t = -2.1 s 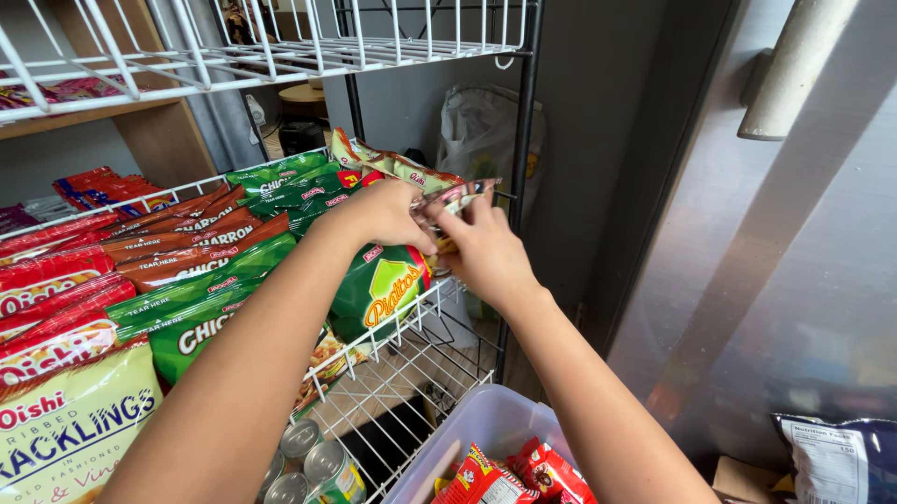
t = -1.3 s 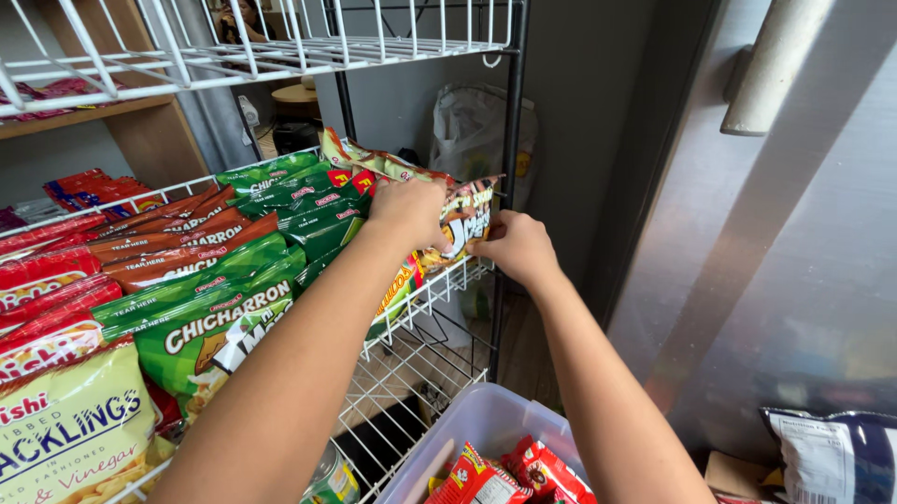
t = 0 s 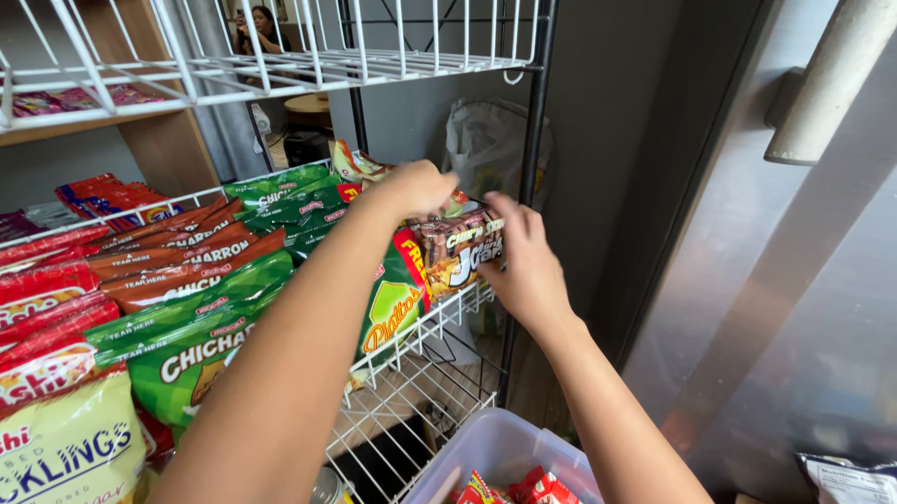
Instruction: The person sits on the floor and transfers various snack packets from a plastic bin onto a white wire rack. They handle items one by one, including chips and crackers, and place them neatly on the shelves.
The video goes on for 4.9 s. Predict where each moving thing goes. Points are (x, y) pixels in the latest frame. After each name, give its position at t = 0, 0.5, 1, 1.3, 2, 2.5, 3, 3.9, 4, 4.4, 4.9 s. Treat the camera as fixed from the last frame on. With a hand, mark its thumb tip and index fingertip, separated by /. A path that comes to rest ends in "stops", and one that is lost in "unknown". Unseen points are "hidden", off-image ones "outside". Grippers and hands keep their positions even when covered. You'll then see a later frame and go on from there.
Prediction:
brown Mang Juan snack packet: (460, 252) (449, 244) (449, 245) (447, 243) (439, 255) (457, 250) (459, 246) (481, 274) stops
left hand: (460, 201)/(438, 202) (429, 210)/(431, 198) (425, 207)/(426, 189) (421, 211)/(424, 187) (384, 308)/(407, 233) (428, 202)/(428, 195) (426, 208)/(430, 199) (503, 290)/(490, 290) (533, 356)/(500, 359) outside outside
right hand: (482, 270)/(490, 197) (469, 272)/(468, 205) (473, 273)/(460, 216) (462, 283)/(447, 221) (472, 280)/(439, 235) (494, 249)/(480, 215) (460, 262)/(464, 226) (560, 377)/(557, 354) (572, 406)/(564, 379) (581, 503)/(579, 481) outside

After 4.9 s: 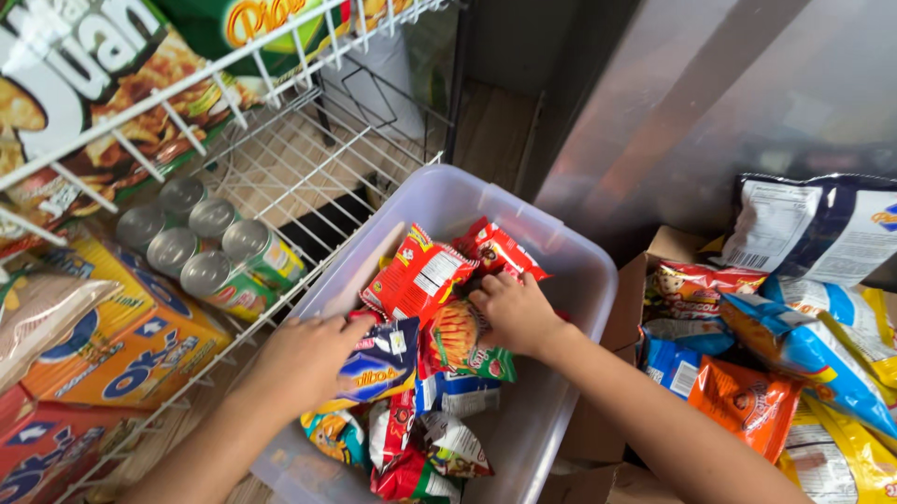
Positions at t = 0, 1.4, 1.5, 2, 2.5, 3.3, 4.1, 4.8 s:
navy blue Piattos packet: (376, 364) (290, 296) (291, 288) (371, 210) (427, 175) (490, 157) (394, 239) outside
left hand: (349, 385)/(365, 321) (301, 294)/(311, 252) (308, 285)/(323, 243) (403, 283)/(402, 258) (449, 321)/(449, 315) (379, 277)/(374, 249) (321, 263)/(319, 241) (132, 317)/(121, 291)
right hand: (485, 347)/(476, 298) (393, 308)/(377, 232) (385, 298)/(376, 239) (456, 244)/(451, 216) (499, 217)/(506, 193) (524, 196)/(533, 168) (460, 167)/(447, 147) (301, 212)/(296, 161)

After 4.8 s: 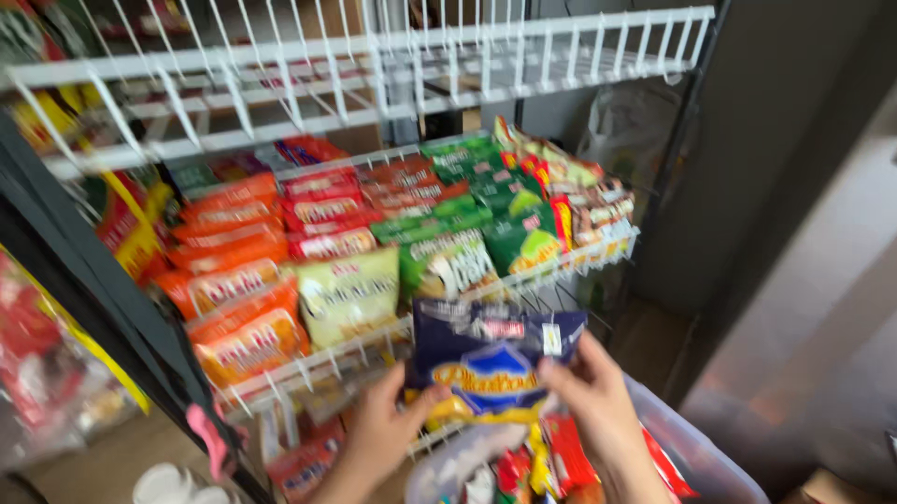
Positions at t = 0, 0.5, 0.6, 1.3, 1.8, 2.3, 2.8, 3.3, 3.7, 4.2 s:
navy blue Piattos packet: (491, 364) (425, 324) (429, 306) (365, 169) outside outside outside (181, 28) (178, 20) outside
left hand: (443, 396)/(434, 382) (384, 396)/(375, 337) (385, 378)/(378, 324) (339, 284)/(318, 257) (54, 154)/outside (269, 162)/(247, 107) (319, 200)/(299, 163) (341, 210)/(326, 183) (309, 160)/(287, 141) (251, 112)/(216, 62)
right hand: (542, 366)/(541, 339) (469, 343)/(473, 299) (478, 329)/(483, 292) (482, 217)/(498, 148) outside outside outside (238, 34)/(249, 24) (229, 6)/outside outside

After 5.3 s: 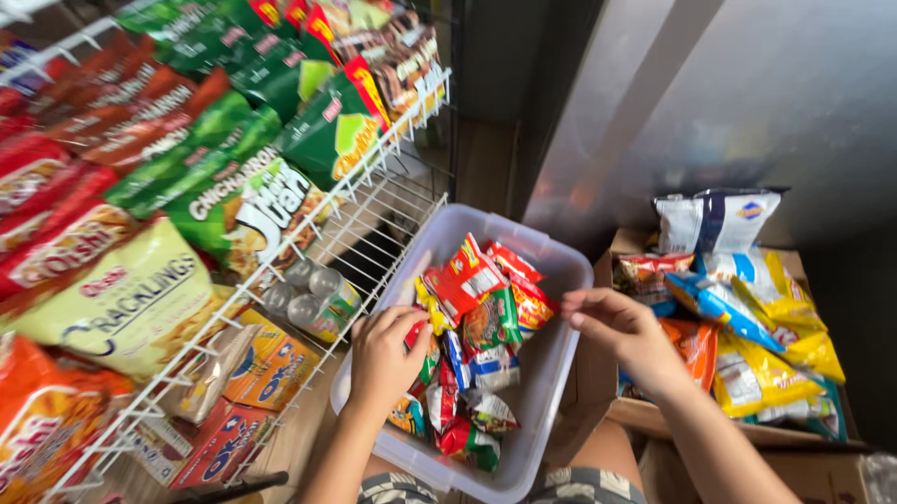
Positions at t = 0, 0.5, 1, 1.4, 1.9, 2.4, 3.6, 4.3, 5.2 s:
green Oishi Potato Fries packet: (491, 319) (491, 319) (491, 319) (491, 319) (491, 319) (491, 319) (491, 319) (491, 319) (511, 309)
green Oishi Potato Fries packet: (425, 357) (425, 357) (412, 318) (446, 313) (457, 348) (442, 365) stops
orange snack packet: (691, 350) (691, 350) (691, 350) (691, 350) (691, 350) (691, 350) (683, 343) (681, 339) (675, 340)
light blue and yellow snack packet: (722, 308) (722, 308) (722, 308) (722, 308) (722, 308) (722, 308) outside (753, 332) (733, 340)
left hand: (427, 328)/(423, 317) (372, 347)/(379, 323) (362, 361)/(369, 343) (384, 365)/(390, 355) (432, 325)/(432, 310) (516, 318)/(537, 292) (689, 339)/(688, 290) (698, 350)/(673, 288) (444, 308)/(455, 281)
right hand: (576, 320)/(566, 302) (487, 376)/(484, 358) (408, 369)/(399, 342) (467, 363)/(456, 342) (488, 383)/(467, 358) (600, 356)/(612, 329) outside (826, 363)/(847, 328) (530, 317)/(539, 279)

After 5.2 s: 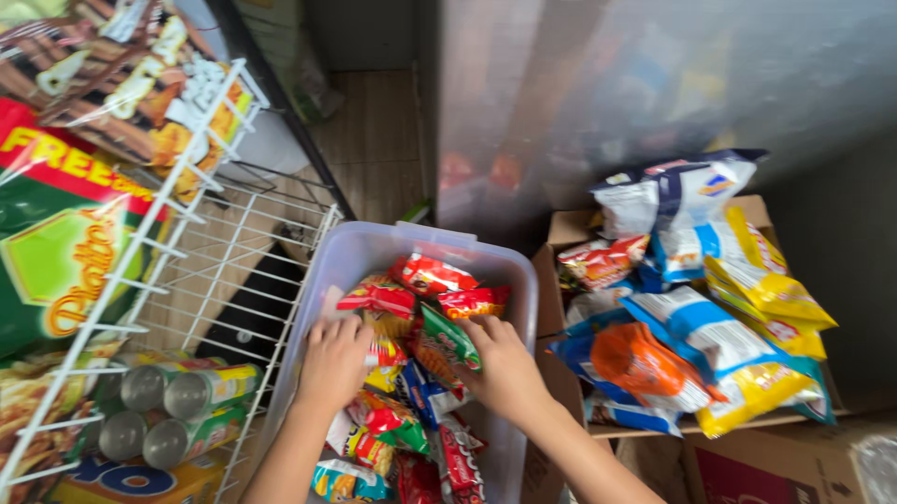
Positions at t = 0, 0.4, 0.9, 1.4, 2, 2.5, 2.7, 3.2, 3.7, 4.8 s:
green Oishi Potato Fries packet: (444, 343) (431, 354) (433, 391) (433, 391) (433, 391) (433, 391) (432, 391) (440, 373) (459, 383) outside
green Oishi Potato Fries packet: (392, 420) (392, 420) (392, 420) (392, 420) (392, 420) (373, 415) (340, 426) (281, 441) (293, 452) hidden
red snack packet with striped edges: (373, 302) hidden hidden hidden (279, 408) (304, 416) (304, 416) (304, 416) (304, 416) hidden
small red snack packet: (433, 274) (433, 274) (433, 274) (428, 275) (451, 326) (395, 313) (395, 313) (395, 313) (395, 313) hidden
left hand: (361, 364)/(367, 327) (341, 441)/(347, 412) (342, 479)/(339, 437) (332, 466)/(330, 432) (358, 396)/(341, 365) (346, 427)/(344, 408) (315, 452)/(305, 428) (253, 490)/(235, 466) outside/(248, 485) outside
right hand: (463, 372)/(466, 320) (429, 372)/(442, 340) (395, 347)/(393, 333) (415, 320)/(410, 305) (464, 382)/(458, 357) (455, 460)/(443, 445) (451, 435)/(444, 363) (460, 394)/(459, 364) (475, 428)/(472, 379) outside/(389, 485)

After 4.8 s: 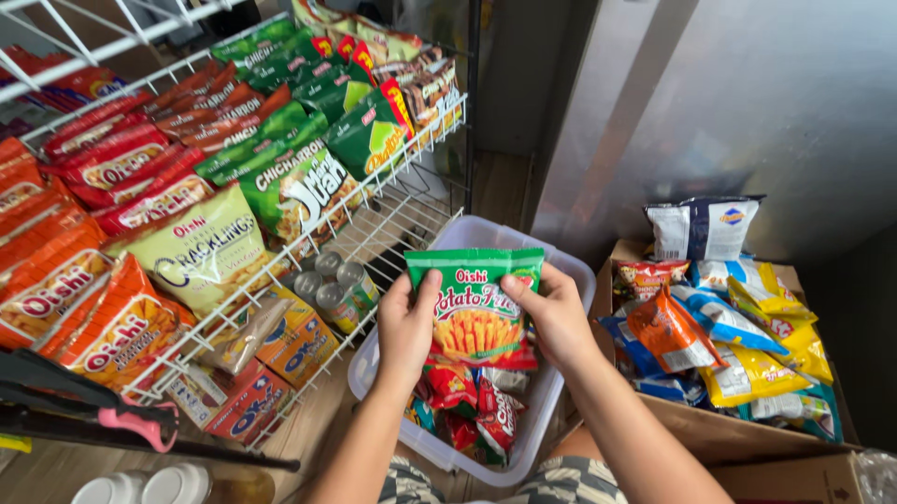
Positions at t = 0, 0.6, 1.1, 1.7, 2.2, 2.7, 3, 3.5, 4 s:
green Oishi Potato Fries packet: (474, 308) (469, 296) (464, 305) (398, 280) outside outside outside outside outside
left hand: (435, 275)/(444, 270) (421, 265)/(432, 269) (428, 276)/(426, 264) (351, 245)/(338, 231) outside outside outside outside outside
right hand: (508, 278)/(499, 270) (518, 261)/(511, 254) (513, 257)/(503, 253) (435, 266)/(428, 229) outside outside outside outside outside

